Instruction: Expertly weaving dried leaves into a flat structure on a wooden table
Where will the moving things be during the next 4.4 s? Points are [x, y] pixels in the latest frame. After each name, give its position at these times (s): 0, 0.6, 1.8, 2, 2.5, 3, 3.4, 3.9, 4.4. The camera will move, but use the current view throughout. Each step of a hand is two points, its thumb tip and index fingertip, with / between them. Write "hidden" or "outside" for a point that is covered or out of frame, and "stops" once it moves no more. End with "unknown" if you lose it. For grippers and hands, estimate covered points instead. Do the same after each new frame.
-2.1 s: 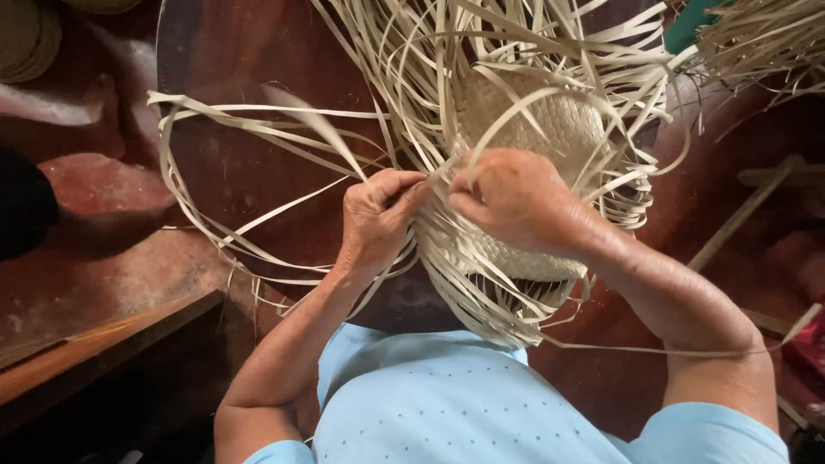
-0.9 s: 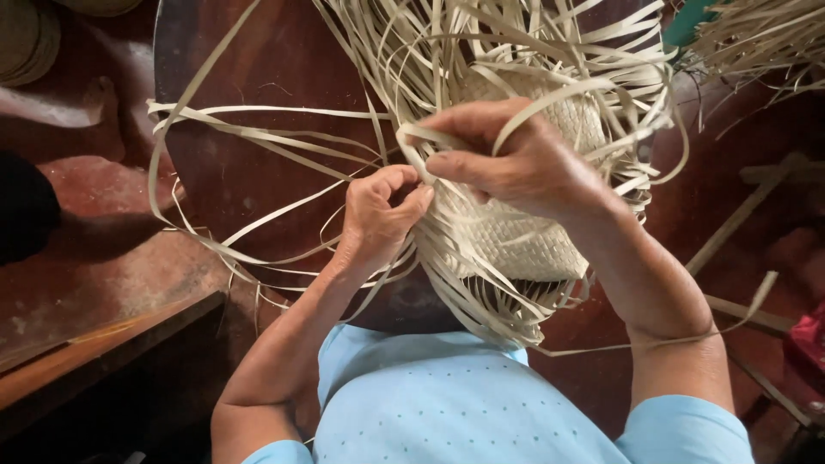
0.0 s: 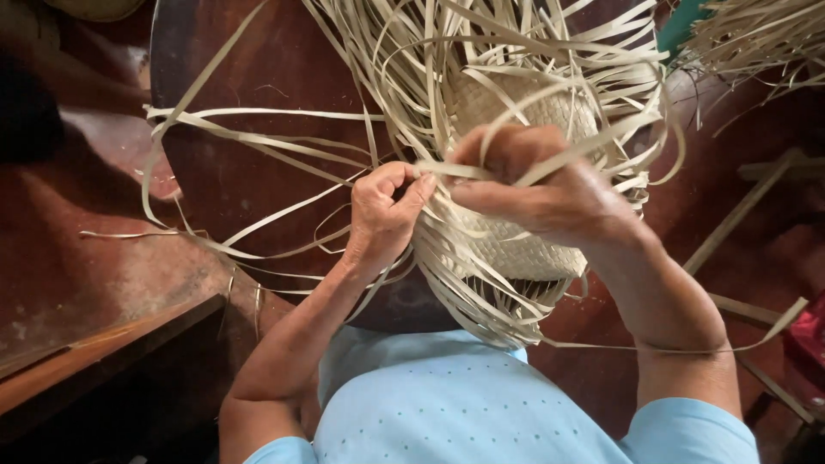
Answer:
left hand: [431, 177]/[425, 196] [433, 177]/[425, 199] [446, 182]/[437, 197] [433, 183]/[418, 206] [444, 175]/[438, 192] [440, 181]/[435, 191] [445, 179]/[435, 199] [447, 179]/[442, 185] [445, 181]/[441, 187]
right hand: [449, 202]/[447, 192] [447, 202]/[453, 211] [429, 156]/[422, 164] [455, 182]/[455, 182] [486, 229]/[489, 215] [541, 150]/[545, 112] [533, 166]/[567, 125] [464, 196]/[492, 216] [476, 167]/[471, 183]

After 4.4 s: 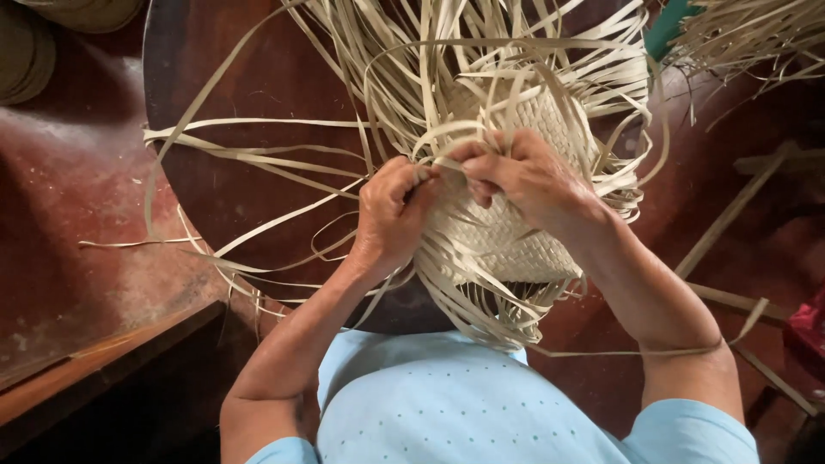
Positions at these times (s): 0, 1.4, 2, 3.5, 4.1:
partly woven palm-leaf mat with loose strips: [503, 178] [504, 183] [493, 197] [484, 188] [483, 192]
left hand: [437, 181]/[433, 187] [440, 174]/[441, 177] [425, 191]/[428, 190] [433, 190]/[420, 177] [426, 195]/[410, 184]
right hand: [465, 166]/[461, 183] [520, 244]/[577, 160] [451, 278]/[462, 283] [431, 286]/[451, 282] [422, 201]/[411, 176]

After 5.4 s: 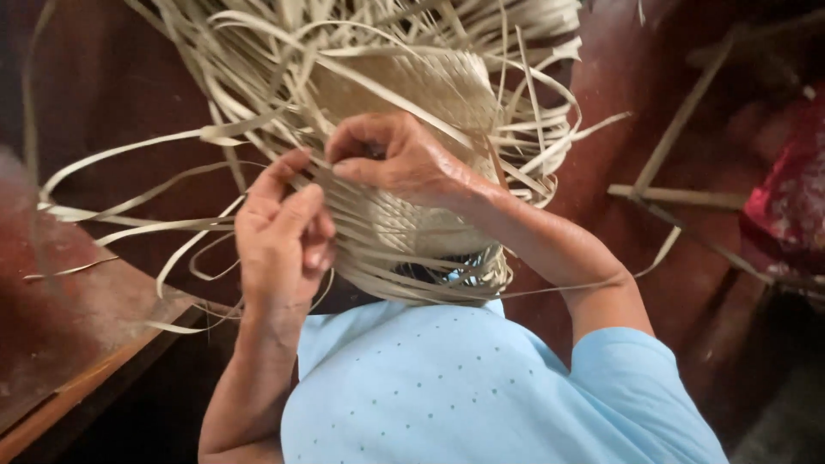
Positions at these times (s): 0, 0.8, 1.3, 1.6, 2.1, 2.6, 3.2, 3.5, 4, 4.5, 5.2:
partly woven palm-leaf mat with loose strips: [406, 148] [422, 157] [417, 145] [418, 145] [412, 152] [408, 155] [412, 155] [414, 154] [410, 157] [413, 152] [406, 156]
left hand: [313, 190]/[303, 158] outside [331, 167]/[300, 172] [330, 180]/[317, 177] [324, 193]/[322, 203] [327, 192]/[325, 203] [322, 186]/[326, 198] [325, 176]/[330, 175] [334, 174]/[336, 186] [330, 175]/[335, 177] [338, 177]/[334, 179]
right hand: [329, 173]/[324, 162] [364, 181]/[348, 136] [359, 198]/[388, 221] [364, 197]/[385, 226] [310, 174]/[303, 128] [323, 167]/[303, 175] [307, 151]/[290, 166] [352, 188]/[338, 193] [351, 202]/[329, 193] [354, 177]/[369, 202] [340, 164]/[320, 150]

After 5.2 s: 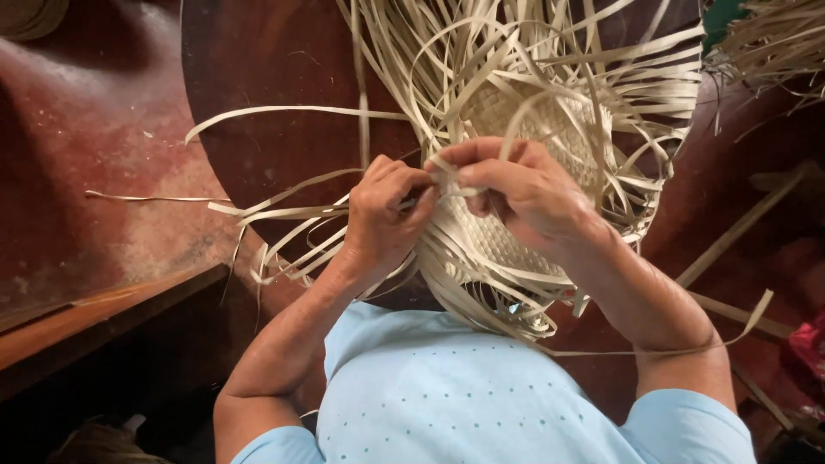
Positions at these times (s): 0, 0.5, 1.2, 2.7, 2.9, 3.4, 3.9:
left hand: [438, 185]/[434, 187] [433, 184]/[430, 195] [437, 178]/[425, 194] [444, 175]/[420, 195] [451, 171]/[425, 195] [457, 185]/[435, 202] [442, 171]/[442, 186]
right hand: [460, 173]/[441, 157] [438, 170]/[445, 168] [461, 203]/[487, 198] [439, 160]/[439, 149] [449, 169]/[440, 159] [453, 181]/[451, 172] [464, 243]/[480, 231]

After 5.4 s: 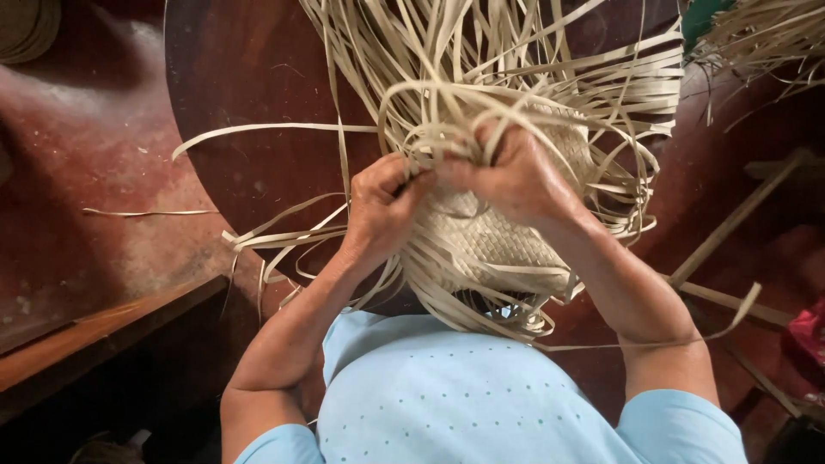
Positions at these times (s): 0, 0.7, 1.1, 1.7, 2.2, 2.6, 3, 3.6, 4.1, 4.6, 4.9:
left hand: [436, 175]/[431, 188] [445, 174]/[443, 174] [395, 113]/[404, 131] [428, 170]/[415, 189] [443, 161]/[428, 154] [415, 138]/[404, 139] [409, 219]/[406, 209] [430, 190]/[394, 178] [333, 156]/[326, 167] [412, 173]/[403, 183] [408, 186]/[404, 197]
right hand: [431, 169]/[445, 166] [428, 233]/[442, 184] [486, 242]/[474, 250] [473, 243]/[466, 257] [433, 182]/[420, 149] [426, 228]/[402, 226] [412, 222]/[408, 230] [452, 201]/[481, 224] [438, 214]/[473, 228] [436, 210]/[473, 234] [449, 208]/[470, 230]

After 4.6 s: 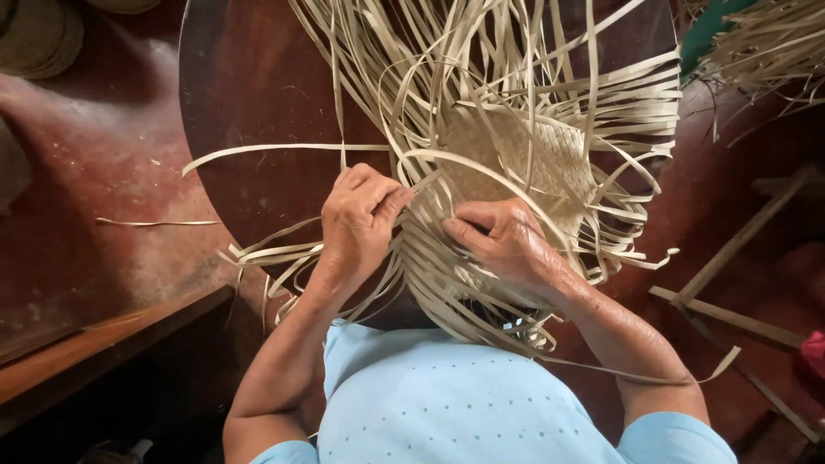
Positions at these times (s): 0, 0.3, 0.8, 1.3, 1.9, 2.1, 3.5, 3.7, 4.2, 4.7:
left hand: [412, 190]/[404, 199] [408, 202]/[405, 212] [397, 203]/[403, 212] [406, 190]/[407, 182] [412, 196]/[420, 202] [420, 194]/[425, 201] [423, 199]/[417, 198] [422, 199]/[417, 207] [424, 186]/[426, 199] [434, 190]/[434, 196]
right hand: [435, 226]/[470, 250] [448, 224]/[468, 246] [421, 194]/[404, 164] [418, 187]/[397, 187] [424, 224]/[422, 224] [430, 215]/[418, 219] [429, 191]/[406, 155] [422, 177]/[405, 174] [432, 236]/[441, 226] [447, 220]/[460, 239]

